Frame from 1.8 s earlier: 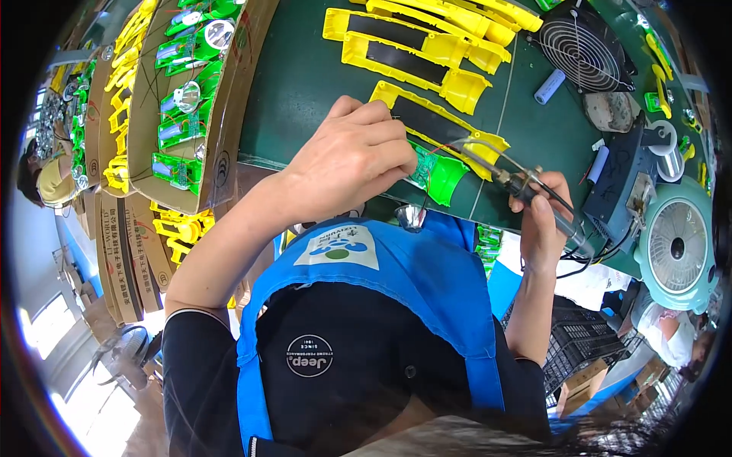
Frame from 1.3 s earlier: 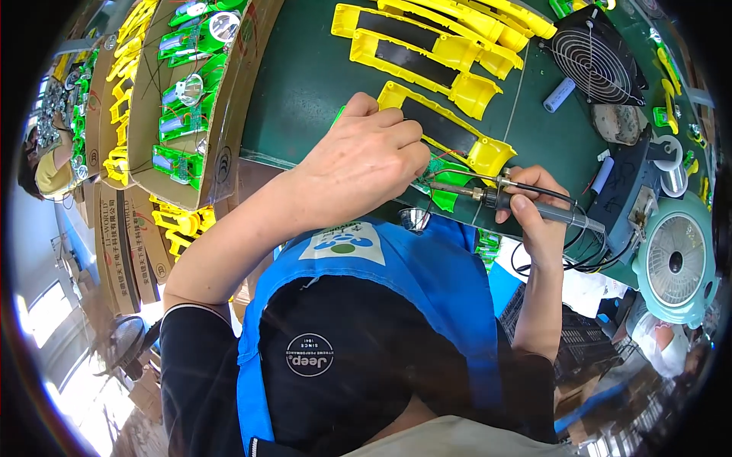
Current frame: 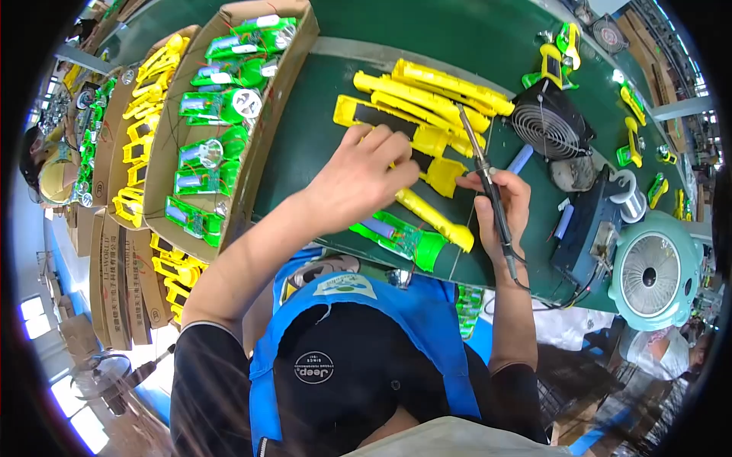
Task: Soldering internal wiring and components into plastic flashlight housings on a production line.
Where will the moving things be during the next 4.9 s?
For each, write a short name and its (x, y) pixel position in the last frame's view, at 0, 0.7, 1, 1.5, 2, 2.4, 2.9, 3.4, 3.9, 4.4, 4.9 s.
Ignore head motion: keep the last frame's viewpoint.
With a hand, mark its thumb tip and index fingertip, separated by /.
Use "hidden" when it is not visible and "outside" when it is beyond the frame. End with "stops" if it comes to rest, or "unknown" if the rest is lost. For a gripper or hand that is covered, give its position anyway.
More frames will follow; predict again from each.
soldering iron: (489, 189) (520, 200) (492, 200) (452, 201) (476, 225) (479, 219) (536, 260) (487, 271) (479, 271) (476, 272) (487, 269)
yellow flashlight shell with black panel: (421, 210) (403, 65) (419, 3) (417, 6) (417, 6) (417, 6) (417, 6) hidden hidden hidden hidden
green flashlight housing with battery: (398, 236) (412, 105) (434, 14) (416, 28) (416, 28) (416, 28) hidden hidden hidden hidden hidden
green flashlight housing with battery: (210, 152) (210, 152) (210, 152) (210, 152) (211, 138) (153, 129) (406, 219) (412, 224) (381, 214) stops
left hand: (388, 198)/(398, 182) (352, 130)/(341, 82) (409, 35)/(397, 6) (170, 164)/(175, 154) (191, 153)/(198, 123) (133, 165)/(137, 121) (399, 216)/(403, 195) (406, 223)/(407, 215) (401, 227)/(403, 221) (400, 226)/(403, 220) unknown
right hand: (474, 199)/(493, 174) (507, 234)/(530, 198) (482, 211)/(494, 195) (438, 219)/(456, 195) (458, 223)/(471, 201) (464, 221)/(481, 201) (528, 280)/(543, 259) (496, 269)/(496, 261) (481, 268)/(487, 262) (481, 274)/(487, 265) (494, 271)/(496, 260)

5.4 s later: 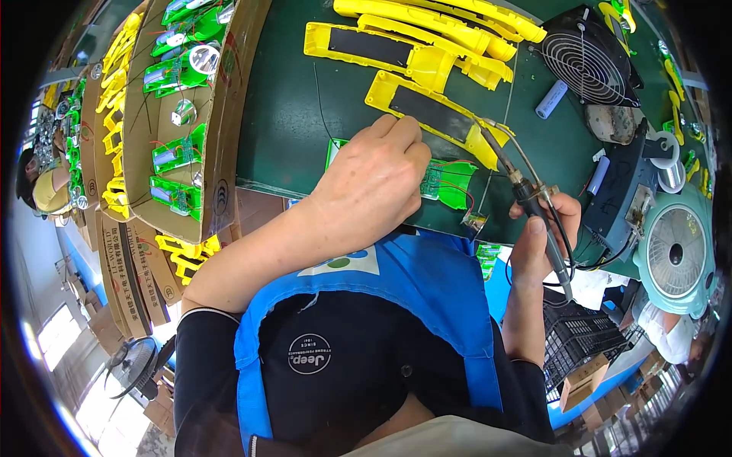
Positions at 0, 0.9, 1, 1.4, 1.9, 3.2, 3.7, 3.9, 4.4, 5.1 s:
soldering iron: (531, 203) (502, 150) (504, 148) (522, 189) (509, 175) (518, 184) (515, 182) (518, 183) (518, 161) (540, 195)
yellow flashlight shell with black panel: (436, 115) (432, 110) (432, 113) (461, 148) (455, 150) (456, 149) (456, 149) (456, 147) (442, 156) (438, 148)
green flashlight housing with battery: (403, 171) (403, 171) (403, 171) (403, 171) (403, 171) (403, 171) (403, 171) (403, 171) (403, 179) (408, 188)
left hand: (403, 177)/(407, 171) (455, 186)/(463, 169) (457, 187)/(460, 182) (388, 136)/(388, 133) (411, 126)/(408, 124) (408, 121)/(404, 121) (406, 127)/(406, 125) (405, 135)/(410, 129) (448, 174)/(455, 168) (433, 164)/(438, 161)
right hand: (534, 219)/(546, 198) (482, 155)/(502, 137) (486, 153)/(507, 135) (512, 200)/(532, 186) (513, 168)/(513, 163) (529, 192)/(529, 177) (527, 193)/(527, 178) (531, 194)/(532, 177) (537, 183)/(533, 157) (539, 186)/(536, 180)

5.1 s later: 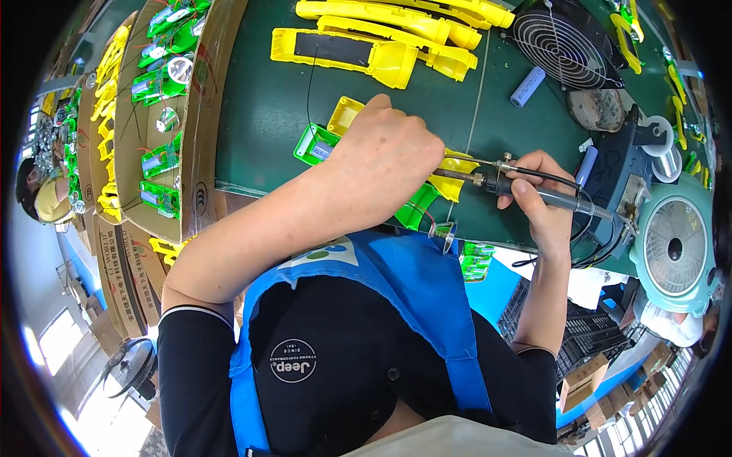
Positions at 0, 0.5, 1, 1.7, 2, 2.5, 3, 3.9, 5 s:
soldering iron: (517, 189) (519, 195) (497, 188) (504, 184) (501, 203) (488, 214) (488, 220) (532, 190) (477, 169)
yellow flashlight shell with black panel: (400, 144) (400, 144) (400, 144) (400, 144) (400, 144) (400, 144) (400, 144) (405, 145) outside
green flashlight housing with battery: (368, 174) (368, 174) (368, 174) (368, 174) (368, 174) (368, 174) (368, 174) (368, 174) outside
yellow flashlight shell with black panel: (340, 50) (340, 50) (340, 50) (340, 50) (340, 50) (340, 50) (340, 50) (340, 50) (397, 123)
left hand: (401, 161)/(406, 157) (402, 161)/(408, 155) (404, 160)/(408, 153) (310, 114)/(308, 104) (356, 179)/(369, 172) (369, 185)/(363, 186) (367, 182)/(365, 183) (374, 133)/(382, 115) outside
right hand: (515, 178)/(513, 172) (518, 194)/(521, 183) (486, 210)/(510, 188) (509, 201)/(521, 181) (517, 214)/(516, 193) (485, 207)/(484, 195) (485, 217)/(490, 203) (540, 210)/(546, 173) (454, 176)/(473, 160)

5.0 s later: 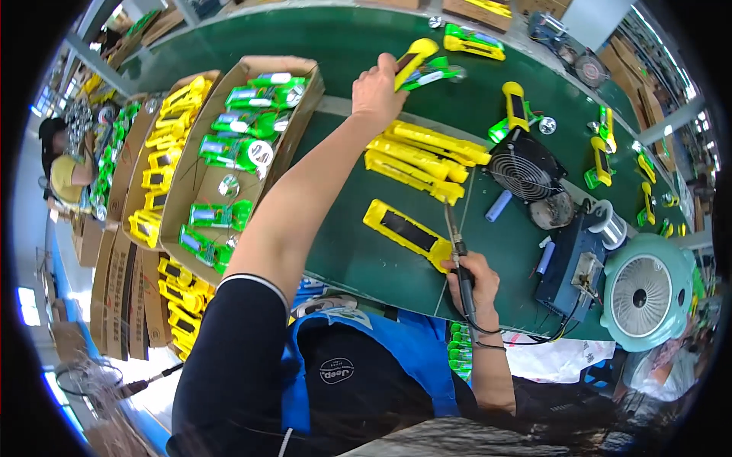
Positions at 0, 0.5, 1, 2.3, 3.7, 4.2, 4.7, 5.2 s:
soldering iron: (462, 265) (482, 275) (457, 244) (464, 289) (479, 262) (471, 264) (465, 265) (483, 257)
yellow flashlight shell with black panel: (409, 66) (534, 124) stops
yellow flashlight shell with black panel: (408, 233) (423, 234) (400, 211) (412, 199) (412, 199) (412, 199) (429, 237) (426, 243)
green flashlight housing with battery: (221, 215) (221, 215) (211, 194) (375, 252) stops
left hand: (402, 97)/(388, 74) (211, 178)/(209, 173) (205, 210)/(205, 183) (395, 250)/(396, 247) (395, 249)/(399, 244) (415, 250)/(417, 244) (379, 230)/(379, 229) (397, 227)/(398, 224)
right hand: (446, 271)/(459, 258) (464, 278)/(477, 258) (445, 248)/(458, 226) (468, 289)/(472, 285) (476, 271)/(492, 258) (455, 265)/(472, 250) (451, 274)/(469, 258) (488, 255)/(487, 247)

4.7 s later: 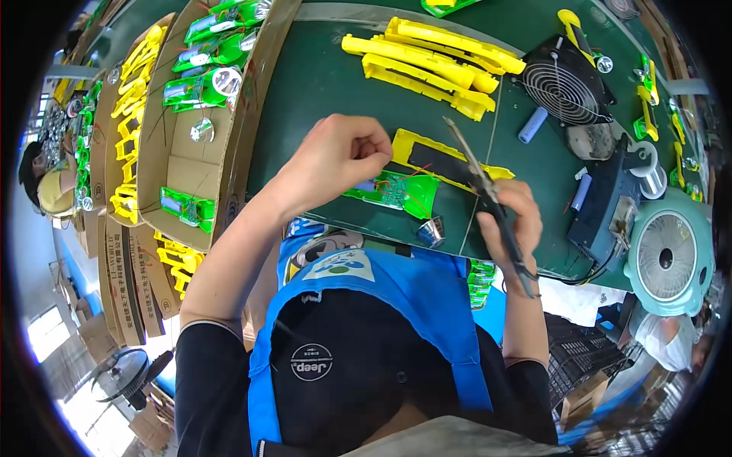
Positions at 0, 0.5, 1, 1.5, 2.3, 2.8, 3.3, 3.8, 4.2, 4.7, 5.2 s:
soldering iron: (492, 200) (512, 189) (499, 182) (491, 188) (507, 195) (499, 194) (518, 174) (487, 196) (517, 191) (515, 182) (521, 198)
yellow flashlight shell with black panel: (447, 165) (442, 170) (440, 162) (435, 162) (437, 162) (444, 164) (457, 172) (414, 161) (409, 156) stops
left hand: (380, 156)/(380, 154) (404, 153)/(404, 148) (399, 142)/(396, 141) (404, 142)/(400, 142) (403, 140)/(400, 141) (402, 141)/(397, 143) (419, 187)/(425, 182) (418, 177)/(425, 171) (408, 167)/(411, 167) stops
right hand: (475, 210)/(497, 191) (519, 189)/(516, 177) (500, 175)/(498, 170) (492, 179)/(493, 175) (513, 196)/(515, 185) (505, 199)/(510, 188) (523, 187)/(532, 169) (504, 208)/(498, 187) (528, 183)/(520, 178) (509, 171)/(506, 169) (522, 189)/(519, 183)

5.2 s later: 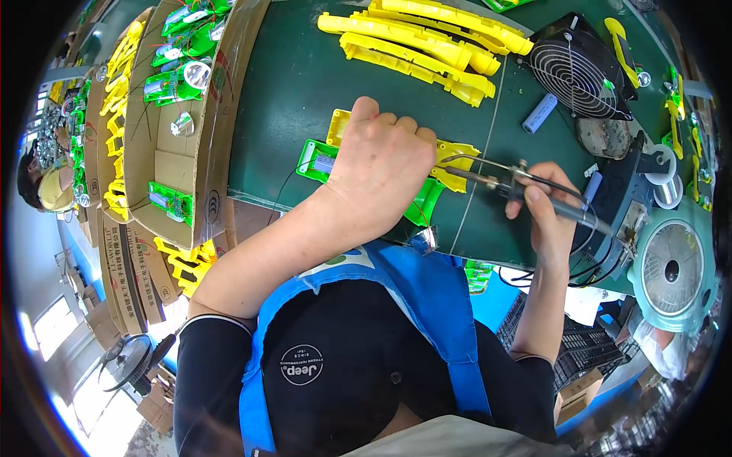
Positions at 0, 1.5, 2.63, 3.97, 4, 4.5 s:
soldering iron: (526, 195) (510, 207) (496, 220) (521, 180) stops
left hand: (401, 154)/(406, 155) (344, 197)/(350, 188) (369, 193)/(373, 191) (402, 155)/(400, 154) stops
right hand: (529, 186)/(525, 179) (527, 216)/(524, 192) (499, 215)/(500, 202) (519, 170)/(517, 163) (518, 170)/(516, 163) (511, 177)/(513, 168)

